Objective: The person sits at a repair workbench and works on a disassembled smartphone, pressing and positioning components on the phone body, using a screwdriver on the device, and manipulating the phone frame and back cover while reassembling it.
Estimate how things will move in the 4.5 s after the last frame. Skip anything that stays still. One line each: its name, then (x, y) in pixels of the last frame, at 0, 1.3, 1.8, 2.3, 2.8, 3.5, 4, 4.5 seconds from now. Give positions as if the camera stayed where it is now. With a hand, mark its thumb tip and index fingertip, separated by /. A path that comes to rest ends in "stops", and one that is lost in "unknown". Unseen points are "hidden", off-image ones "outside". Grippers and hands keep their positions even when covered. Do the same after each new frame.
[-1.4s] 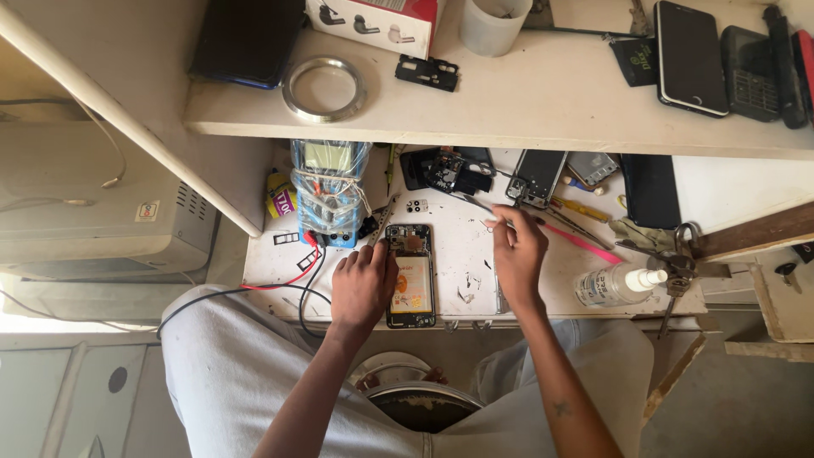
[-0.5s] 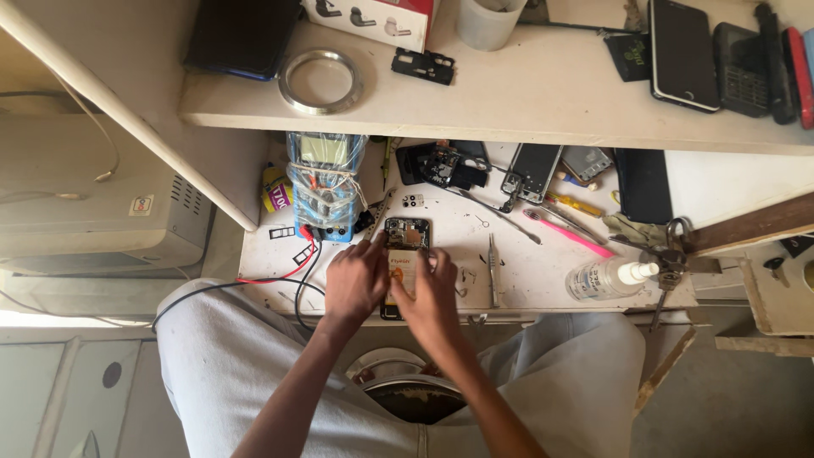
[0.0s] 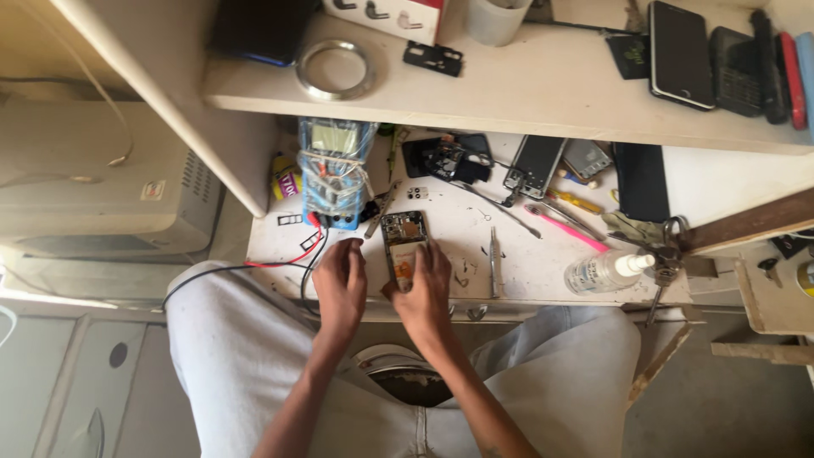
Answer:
opened smartphone body with exposed battery: (408, 258) (427, 261) (436, 302) (336, 267) (324, 259) (330, 257) (350, 259) (410, 279)
left hand: (354, 246)/(358, 243) (417, 304)/(415, 274) (428, 342)/(420, 318) (338, 317)/(335, 297) (334, 304)/(330, 287) (342, 301)/(338, 285) (354, 304)/(353, 287) (401, 321)/(403, 303)
right hand: (386, 285)/(421, 243) (447, 258)/(444, 255) (460, 281)/(457, 293) (501, 249)/(491, 240) (468, 287)/(469, 261) (433, 279)/(446, 245) (422, 241)/(433, 210) (484, 229)/(489, 224)

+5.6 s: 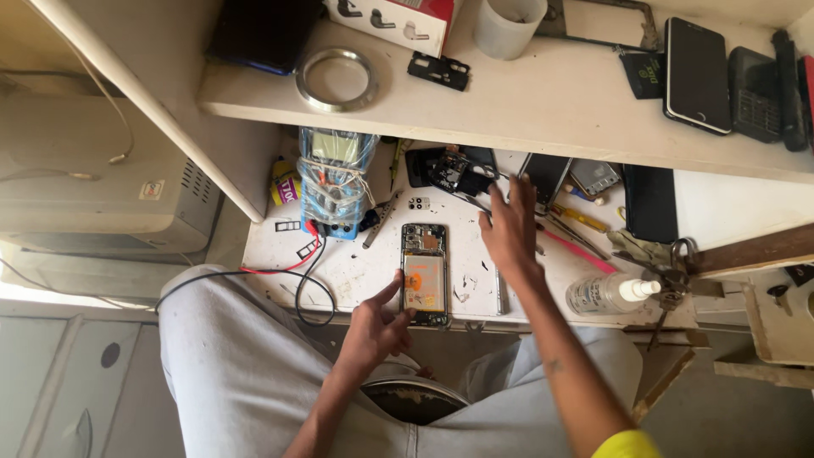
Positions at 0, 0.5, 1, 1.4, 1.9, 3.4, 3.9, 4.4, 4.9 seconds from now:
black phone mid-frame with camera cutout: (473, 182) (485, 172) (487, 200) (504, 242) (396, 275) (371, 271) (403, 283) (407, 283) (415, 286)
left hand: (411, 312)/(398, 272) (414, 309)/(402, 271) (404, 286)/(399, 265) (402, 274)/(406, 267) (380, 272)/(391, 272) (376, 267)/(387, 249) (404, 290)/(419, 270) (405, 289)/(417, 269) (412, 293)/(420, 268)
right hand: (482, 210)/(493, 185) (498, 190)/(500, 192) (506, 234)/(501, 231) (525, 267)/(516, 264) (476, 282)/(470, 279) (434, 288)/(435, 281) (419, 284)/(419, 279) (423, 287)/(420, 279) (430, 289)/(431, 280)

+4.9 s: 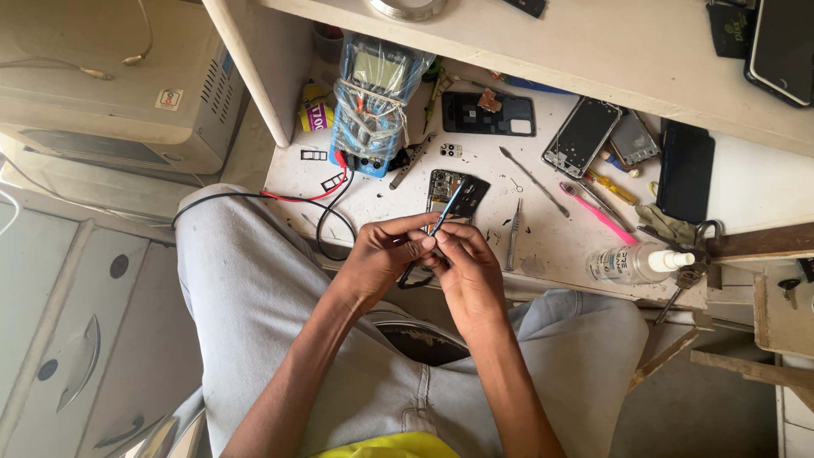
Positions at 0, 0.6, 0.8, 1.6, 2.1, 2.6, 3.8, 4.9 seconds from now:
black phone mid-frame with camera cutout: (440, 230) (442, 230) (444, 231) (440, 234) (436, 234) (432, 232) (420, 248) (425, 248)
left hand: (430, 242)/(440, 218) (435, 243)/(443, 219) (436, 244)/(444, 219) (436, 242)/(444, 225) (435, 241)/(441, 230) (424, 230)/(428, 234) (399, 229)/(397, 220) (407, 230)/(400, 223)
right hand: (448, 239)/(450, 230) (451, 239)/(451, 234) (453, 237)/(452, 234) (455, 237)/(448, 232) (450, 240)/(442, 237) (435, 246)/(434, 240) (443, 264)/(439, 271) (442, 267)/(440, 267)

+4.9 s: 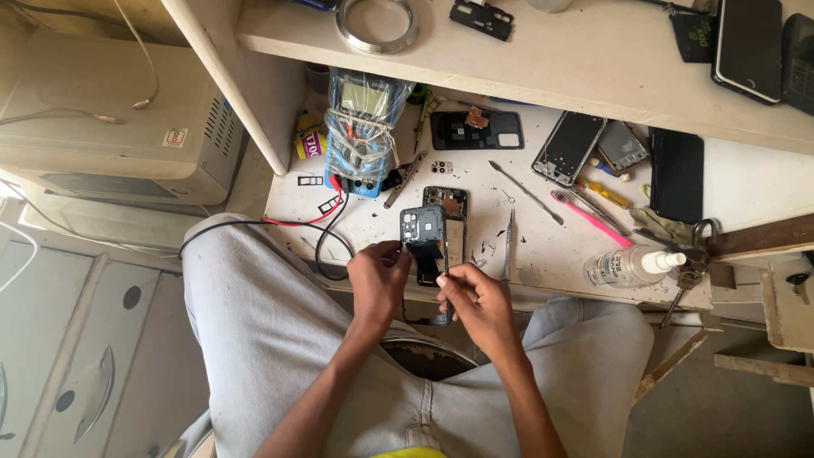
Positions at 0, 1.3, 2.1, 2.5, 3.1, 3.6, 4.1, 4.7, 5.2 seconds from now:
black phone mid-frame with camera cutout: (425, 265) (409, 261) (426, 274) (425, 277) (424, 285) (428, 279) (437, 266) (440, 248) (439, 246)
left hand: (406, 248)/(399, 241) (410, 250)/(409, 242) (406, 255)/(405, 254) (408, 262)/(405, 256) (406, 272)/(403, 265) (407, 267)/(406, 262) (419, 250)/(411, 257) (424, 249)/(417, 241) (422, 232)/(415, 239)
right hand: (442, 282)/(441, 282) (442, 268)/(447, 249) (437, 269)/(434, 257) (451, 261)/(451, 256) (443, 275)/(451, 264) (451, 270)/(455, 263) (461, 257)/(468, 247) (463, 238)/(467, 227) (462, 238)/(466, 225)

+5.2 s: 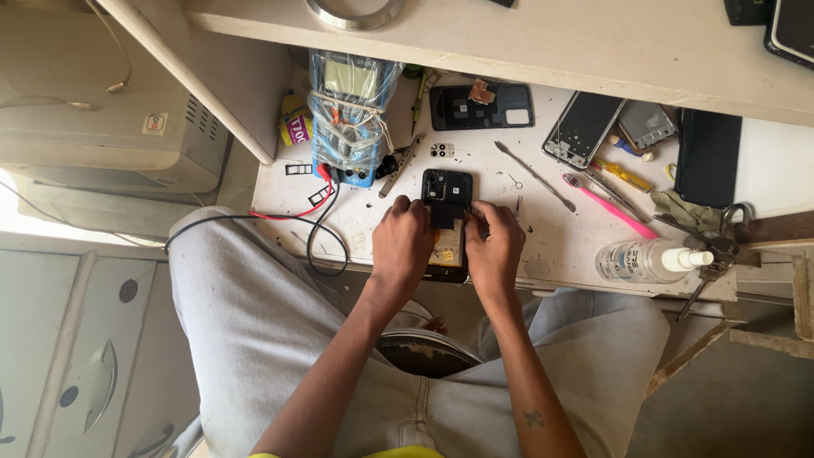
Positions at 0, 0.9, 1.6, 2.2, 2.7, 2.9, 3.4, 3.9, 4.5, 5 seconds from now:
opened smartphone body with exposed battery: (445, 225) (443, 226) (444, 226) (443, 224) (443, 223) (440, 227) (437, 232) (452, 276) (459, 286) (454, 289)
black phone mid-frame with camera cutout: (445, 225) (444, 226) (446, 225) (448, 222) (446, 220) (442, 223) (436, 226) (451, 265) (460, 276) (456, 278)
left hand: (427, 211)/(420, 218) (416, 220)/(419, 220) (420, 223)/(421, 222) (416, 240)/(419, 222) (431, 256)/(414, 212) (433, 257)/(411, 211) (413, 249)/(414, 214) (415, 285)/(430, 247) (427, 295)/(439, 273) (429, 288)/(438, 280)
right hand: (470, 217)/(474, 203) (470, 220)/(470, 206) (470, 223)/(470, 205) (471, 220)/(471, 201) (466, 212)/(471, 206) (463, 216)/(467, 210) (463, 212)/(469, 211) (468, 208)/(466, 214) (465, 216)/(463, 222) (463, 234)/(465, 233)

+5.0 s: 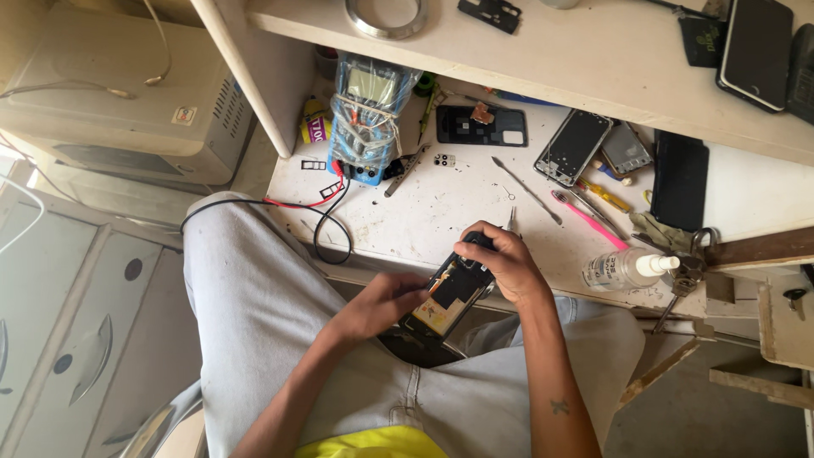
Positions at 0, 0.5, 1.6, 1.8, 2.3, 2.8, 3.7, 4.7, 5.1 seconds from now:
opened smartphone body with exposed battery: (450, 290) (437, 296) (427, 292) (428, 300) (425, 309) (418, 305) (417, 302) (419, 286) (422, 286)
black phone mid-frame with camera cutout: (450, 290) (437, 296) (427, 292) (428, 300) (425, 309) (418, 305) (417, 302) (419, 286) (422, 286)
left hand: (424, 298)/(432, 291) (431, 281)/(436, 280) (420, 260)/(420, 264) (426, 262)/(429, 266) (428, 265)/(428, 270) (418, 250)/(419, 261) (410, 244)/(416, 250) (395, 232)/(407, 237) (395, 232)/(407, 236)
right hand: (459, 248)/(461, 248) (451, 255)/(454, 255) (460, 247)/(448, 247) (457, 252)/(446, 252) (457, 264)/(448, 265) (453, 260)/(442, 263) (447, 269)/(435, 274) (441, 283)/(447, 272) (446, 281)/(451, 272)

